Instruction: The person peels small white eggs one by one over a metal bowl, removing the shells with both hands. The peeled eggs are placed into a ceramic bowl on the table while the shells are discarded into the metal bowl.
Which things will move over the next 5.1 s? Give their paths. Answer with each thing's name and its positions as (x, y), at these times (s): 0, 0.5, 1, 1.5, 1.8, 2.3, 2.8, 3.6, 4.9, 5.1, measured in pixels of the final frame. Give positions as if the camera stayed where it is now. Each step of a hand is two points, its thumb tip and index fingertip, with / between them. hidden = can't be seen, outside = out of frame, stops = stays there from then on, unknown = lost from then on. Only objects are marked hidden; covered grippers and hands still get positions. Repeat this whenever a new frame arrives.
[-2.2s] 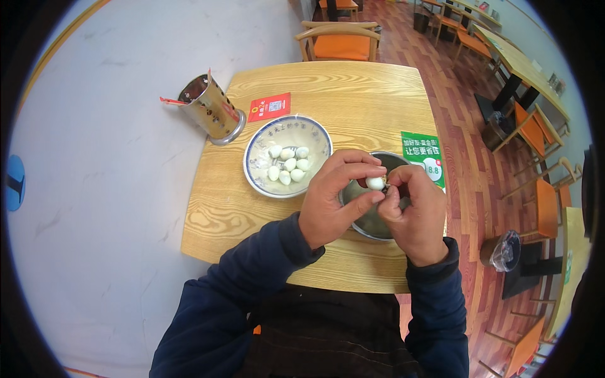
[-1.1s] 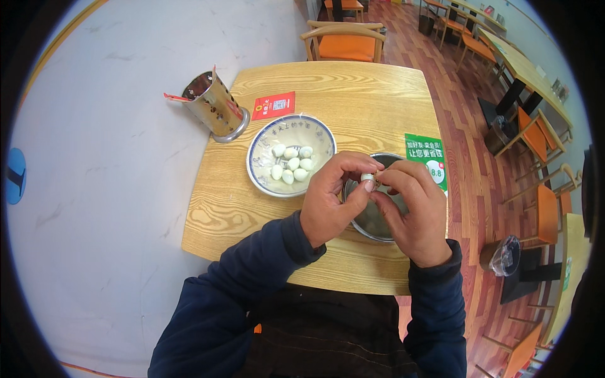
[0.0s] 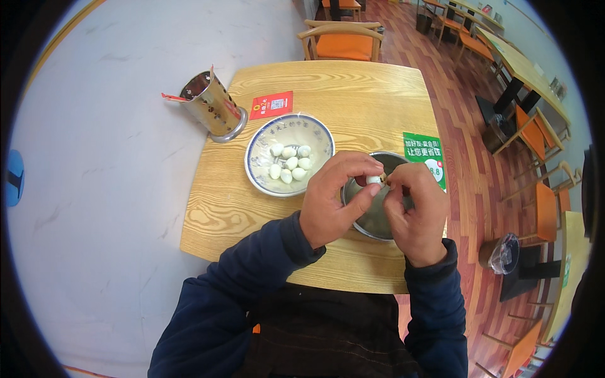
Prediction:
white quail egg, partly to fully peeled: (375, 180) (367, 171) (372, 171) (374, 178) (379, 185) (372, 174) (370, 168) (374, 175) (371, 171) (370, 168)
left hand: (373, 190)/(375, 168) (363, 176)/(366, 160) (371, 180)/(369, 164) (374, 188)/(374, 175) (376, 193)/(380, 179) (362, 183)/(371, 165) (364, 179)/(364, 159) (374, 187)/(371, 171) (369, 183)/(368, 166) (368, 178)/(365, 160)
right hand: (390, 189)/(394, 178) (381, 206)/(380, 202) (382, 185)/(383, 168) (385, 182)/(389, 174) (389, 186)/(395, 178) (402, 182)/(404, 175) (382, 188)/(382, 182) (387, 178)/(388, 170) (385, 183)/(390, 173) (379, 184)/(388, 168)

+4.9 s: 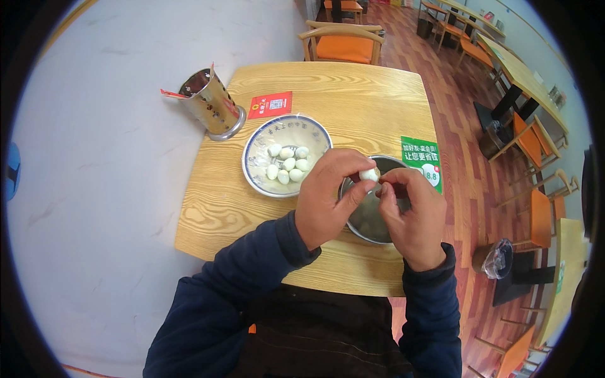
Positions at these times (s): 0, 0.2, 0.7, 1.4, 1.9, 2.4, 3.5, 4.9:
white quail egg, partly to fully peeled: (370, 175) (368, 172) (372, 178) (374, 193) (368, 177) (369, 181) (373, 187) (375, 187)
left hand: (367, 186)/(367, 170) (366, 181)/(364, 164) (373, 193)/(373, 168) (365, 201)/(379, 184) (366, 182)/(368, 162) (369, 190)/(371, 171) (366, 196)/(375, 181) (374, 199)/(371, 180)
right hand: (383, 187)/(388, 177) (377, 188)/(386, 172) (385, 183)/(389, 175) (384, 195)/(393, 189) (384, 189)/(389, 182) (382, 187)/(388, 179) (395, 189)/(402, 182) (387, 190)/(391, 186)

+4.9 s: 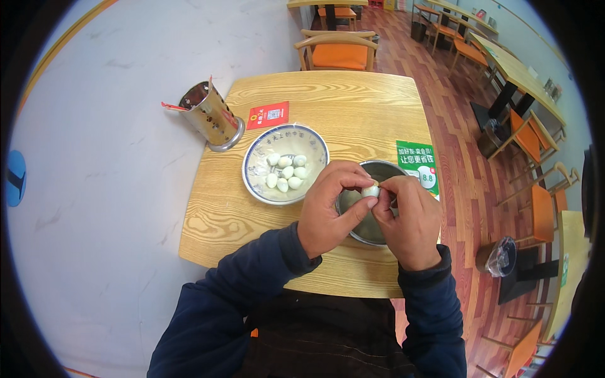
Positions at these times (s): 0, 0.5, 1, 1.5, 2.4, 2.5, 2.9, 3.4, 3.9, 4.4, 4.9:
left hand: (371, 202)/(366, 184) (365, 201)/(372, 180) (369, 200)/(369, 173) (367, 197)/(366, 174) (367, 202)/(360, 177) (366, 203)/(358, 177) (365, 199)/(356, 174) (360, 193)/(359, 171) (369, 204)/(366, 180) (365, 200)/(368, 175) (367, 198)/(369, 170)
right hand: (382, 193)/(386, 189) (388, 195)/(390, 188) (389, 196)/(393, 188) (379, 191)/(384, 187) (377, 192)/(383, 183) (376, 192)/(383, 184) (376, 193)/(380, 181) (375, 193)/(378, 179) (380, 194)/(386, 187) stops

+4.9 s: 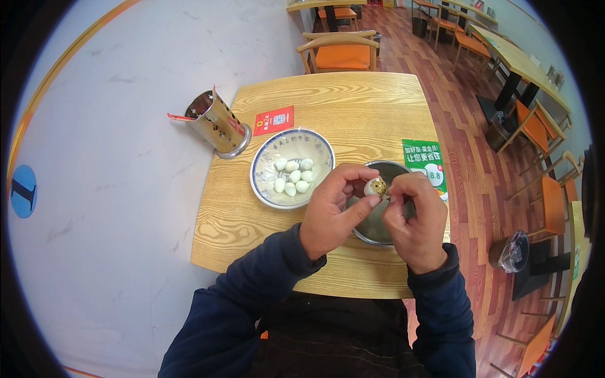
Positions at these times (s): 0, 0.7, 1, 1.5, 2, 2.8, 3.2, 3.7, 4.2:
white quail egg, partly to fully peeled: (375, 188) (370, 184) (371, 185) (376, 194) (372, 189) (371, 190) (372, 192) (374, 192) (370, 176)
left hand: (373, 198)/(373, 171) (367, 193)/(362, 171) (368, 198)/(360, 176) (375, 207)/(370, 186) (371, 198)/(368, 176) (374, 201)/(372, 184) (374, 201)/(374, 184) (372, 200)/(377, 177) (362, 181)/(362, 156)
right hand: (395, 197)/(394, 189) (378, 197)/(382, 182) (385, 193)/(386, 185) (387, 200)/(391, 191) (386, 198)/(388, 185) (385, 196)/(388, 186) (386, 195)/(388, 187) (392, 199)/(396, 189) (394, 196)/(394, 179)

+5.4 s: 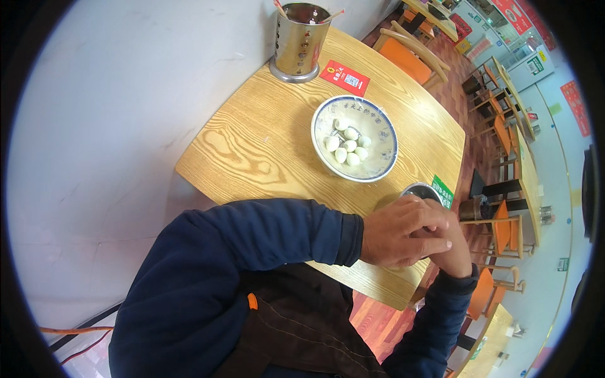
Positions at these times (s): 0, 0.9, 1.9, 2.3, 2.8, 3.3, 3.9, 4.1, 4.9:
speckled unpeeled quail egg: hidden hidden (425, 214) (417, 212) (397, 220) (419, 212) (425, 207) (425, 210) (390, 226)
left hand: (422, 252)/(446, 250) (415, 212)/(435, 205) (407, 196)/(427, 185) (405, 195)/(425, 186) (409, 196)/(425, 183) (409, 213)/(427, 203) (412, 214)/(420, 210) (413, 216)/(420, 212) (406, 192)/(423, 179)
right hand: (415, 225)/(416, 208) (406, 216)/(404, 207) (420, 220)/(424, 212) (414, 224)/(415, 207) (399, 227)/(397, 207) (430, 208)/(423, 200) (434, 206)/(421, 196) (436, 204)/(419, 197) (394, 232)/(395, 217)

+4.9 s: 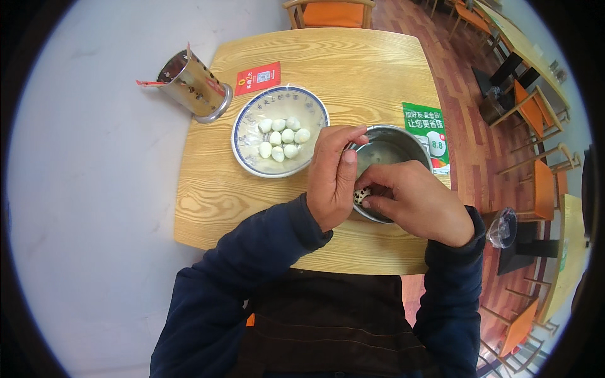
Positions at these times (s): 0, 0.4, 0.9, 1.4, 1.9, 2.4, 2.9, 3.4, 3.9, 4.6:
speckled unpeeled quail egg: (362, 196) (361, 194) (370, 195) (378, 196) (379, 192) (378, 192) (376, 182) (381, 150) (392, 148) (399, 156)
left hand: (349, 152)/(360, 126) (351, 153)/(359, 126) (359, 153)/(367, 124) (368, 150)/(373, 124) (367, 150)/(372, 124) (370, 149)/(374, 126) (364, 151)/(373, 130) (380, 169)/(382, 136) (386, 165)/(386, 134) (389, 170)/(398, 144)
right hand: (370, 199)/(363, 183) (368, 198)/(361, 187) (373, 199)/(368, 188) (384, 198)/(374, 190) (384, 195)/(375, 186) (379, 200)/(375, 188) (379, 191)/(375, 174) (390, 158)/(389, 144) (408, 151)/(404, 141) (410, 154)/(410, 149)

